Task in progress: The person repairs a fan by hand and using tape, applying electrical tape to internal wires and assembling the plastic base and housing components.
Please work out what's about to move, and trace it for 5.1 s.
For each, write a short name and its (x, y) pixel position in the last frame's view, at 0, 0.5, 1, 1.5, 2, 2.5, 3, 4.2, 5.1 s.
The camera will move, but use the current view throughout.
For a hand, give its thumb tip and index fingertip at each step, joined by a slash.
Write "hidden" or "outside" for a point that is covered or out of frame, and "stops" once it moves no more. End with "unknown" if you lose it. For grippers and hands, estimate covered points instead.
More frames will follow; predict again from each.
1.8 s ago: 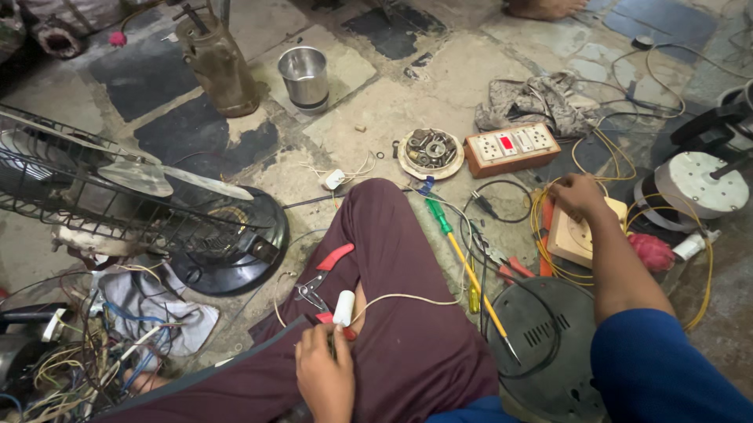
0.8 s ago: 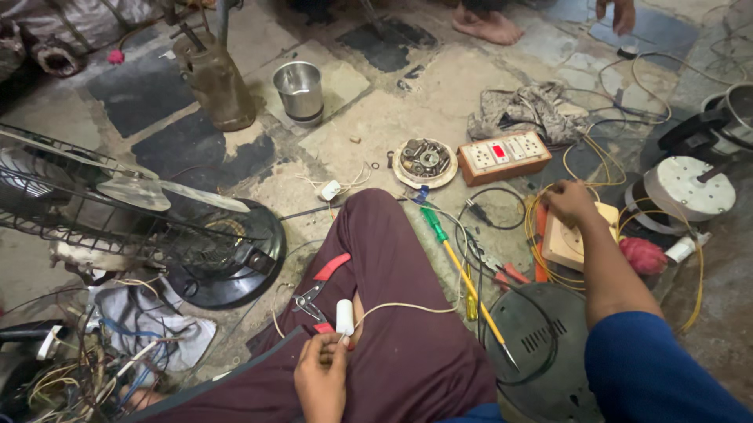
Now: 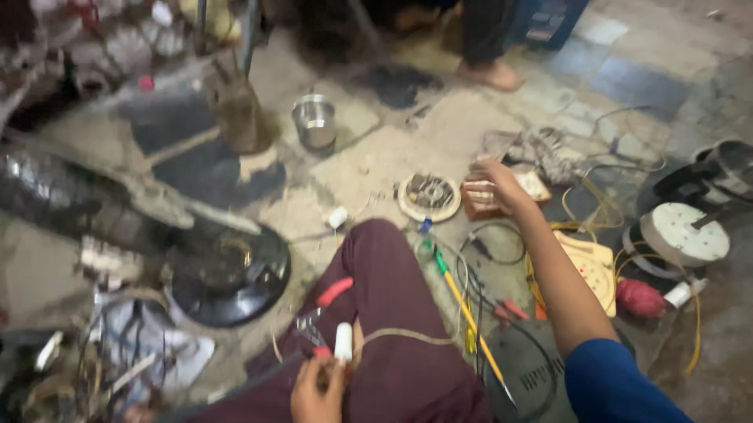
roll of black electrical tape: hidden hidden (385, 264) (286, 410) (268, 394) (264, 402) (256, 404) (239, 390) (229, 387)
left hand: (340, 365)/(334, 365) (335, 363)/(332, 360) (332, 364)/(320, 346) (274, 398)/(270, 367) (269, 421)/(253, 397) outside outside/(236, 412) outside outside
right hand: (486, 164)/(474, 168) (431, 272)/(425, 251) (400, 290)/(403, 279) (325, 422)/(312, 403) (296, 415)/(287, 391) (289, 421)/(276, 411) outside/(278, 403) (259, 399)/(226, 377) (241, 385)/(231, 369)

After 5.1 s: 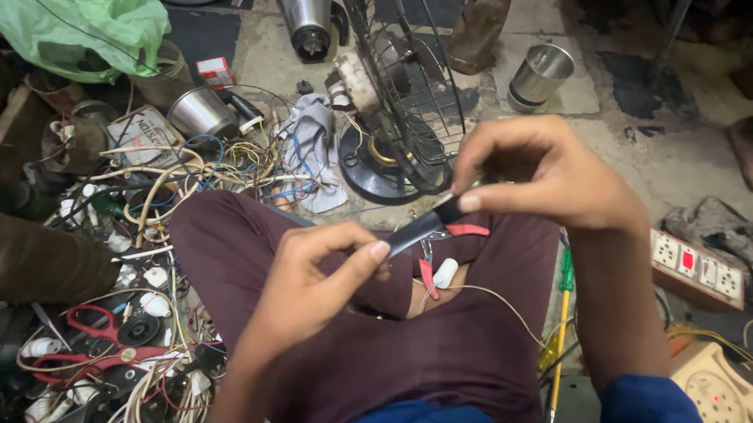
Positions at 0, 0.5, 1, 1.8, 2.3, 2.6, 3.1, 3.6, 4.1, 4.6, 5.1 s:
black table fan with wire cage: (392, 103) (392, 103) (392, 103) (392, 103) (392, 103) (392, 103) (392, 103) (396, 57) stops
roll of black electrical tape: (456, 204) (432, 207) (444, 246) (498, 334) (460, 351) stops
strip of black tape: hidden hidden hidden hidden (369, 258) (374, 255) (393, 213) (348, 116) (347, 107) (350, 109) (344, 111)
left hand: (379, 250)/(380, 263) (353, 240)/(419, 198) (430, 276)/(427, 285) (302, 294)/(349, 301) (323, 236)/(391, 255) (339, 235)/(393, 252) (362, 147)/(347, 115) (339, 120)/(337, 108) (339, 109)/(340, 101) (345, 109)/(337, 96) (336, 95)/(329, 91)
right hand: (467, 210)/(463, 194) (413, 255)/(410, 239) (442, 280)/(410, 253) (482, 305)/(466, 286) (418, 287)/(421, 262) (379, 254)/(383, 241) (402, 206)/(402, 199) (359, 125)/(359, 117) (355, 114)/(354, 107) (352, 114)/(358, 93) (352, 114)/(361, 106)

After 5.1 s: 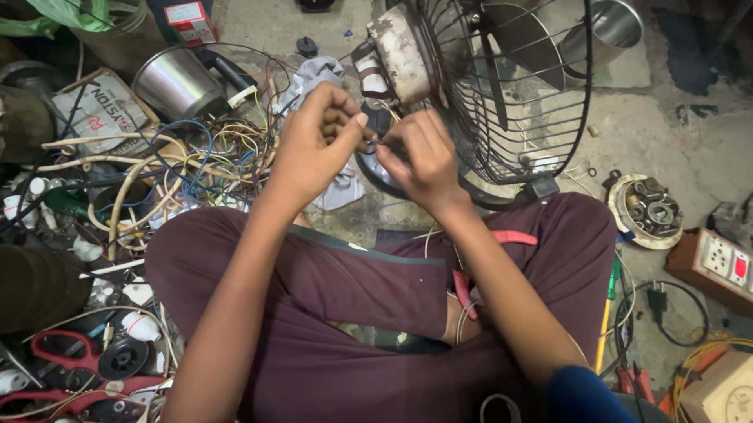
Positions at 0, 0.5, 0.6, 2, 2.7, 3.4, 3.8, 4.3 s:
black table fan with wire cage: (449, 82) (447, 80) (447, 80) (458, 65) (455, 65) (458, 62) (458, 65) (457, 72)
strip of black tape: (371, 141) (378, 135) (375, 137) (384, 140) (385, 150) stops
left hand: (361, 121)/(352, 114) (369, 124)/(353, 108) (371, 125)/(353, 102) (377, 145)/(370, 113) (380, 156)/(372, 119) (381, 156)/(373, 120) (379, 153)/(372, 118) (370, 146)/(373, 122)
right hand: (381, 141)/(394, 136) (377, 149)/(386, 145) (377, 151)/(385, 147) (399, 157)/(395, 142) (392, 163)/(394, 146) (391, 160)/(395, 147) stops

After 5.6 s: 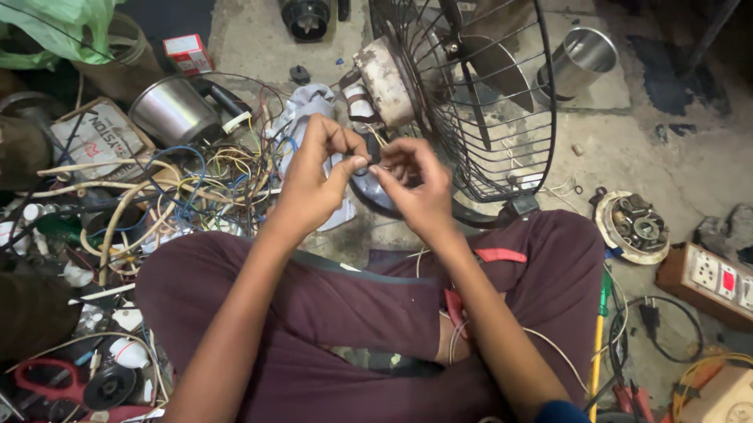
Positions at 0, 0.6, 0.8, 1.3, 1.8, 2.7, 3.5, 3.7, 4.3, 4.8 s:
black table fan with wire cage: (435, 106) (440, 105) (437, 101) (430, 107) (429, 108) (423, 118) (435, 127) (442, 124) (463, 115) (459, 116)
left hand: (360, 160)/(339, 146) (359, 160)/(352, 135) (363, 177)/(352, 141) (346, 169)/(357, 158) (360, 177)/(370, 168) (352, 177)/(361, 161) (390, 198)/(387, 190) (385, 191)/(384, 188) (304, 165)/(311, 159) (379, 198)/(376, 214)
right hand: (376, 169)/(388, 151) (388, 179)/(374, 167) (389, 181)/(377, 168) (376, 178)/(376, 167) (491, 271)/(493, 259) (558, 229)/(571, 210) (481, 119)/(535, 41) (499, 103)/(509, 44) (666, 33)/(590, 18) outside/(658, 9)

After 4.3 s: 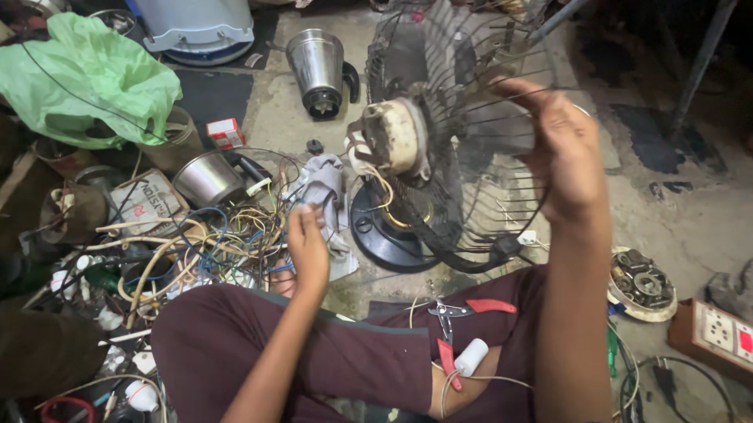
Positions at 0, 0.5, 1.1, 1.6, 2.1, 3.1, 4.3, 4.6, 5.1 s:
black table fan with wire cage: (426, 159) (444, 164) (521, 162) (522, 162) (450, 191) (433, 214) stops
roll of black electrical tape: hidden hidden hidden hidden hidden outside (441, 397) (398, 338) (419, 331)
left hand: (308, 206)/(315, 203) (378, 239)/(378, 255) (403, 222)/(403, 221) (388, 195)/(390, 212) (377, 183)/(377, 215) (312, 254)/(321, 267) (383, 303)/(382, 291) (396, 364)/(389, 339) (406, 352)/(401, 330)
right hand: (553, 93)/(506, 86) (631, 82)/(567, 77) (742, 106)/(738, 98) (703, 121)/(694, 146) (548, 123)/(550, 139) outside/(474, 402) (452, 387)/(445, 363) (410, 326)/(421, 311) (428, 336)/(443, 326)

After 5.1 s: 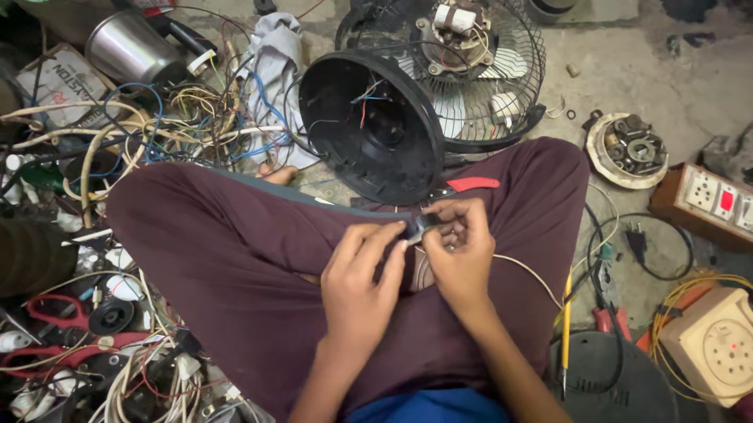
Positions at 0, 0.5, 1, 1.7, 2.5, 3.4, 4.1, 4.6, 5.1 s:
roll of black electrical tape: (421, 228) (417, 246) (384, 260) (433, 213) (499, 172) hidden (561, 338) (472, 349) (472, 349)
strip of black tape: hidden hidden hidden hidden hidden hidden (382, 283) (373, 232) (367, 238)
left hand: (407, 250)/(399, 228) (399, 241)/(395, 231) (349, 228)/(339, 228) (318, 244)/(313, 241) (473, 202)/(492, 201) (434, 315)/(428, 305) (353, 261)/(399, 261) (318, 203)/(380, 199) (327, 217)/(377, 216)
right hand: (429, 229)/(444, 217) (406, 262)/(422, 233) (393, 283)/(395, 269) (445, 203)/(422, 172) (506, 164)/(489, 123) (463, 326)/(457, 320) (552, 328)/(528, 289) (433, 283)/(429, 266) (372, 235)/(378, 223)

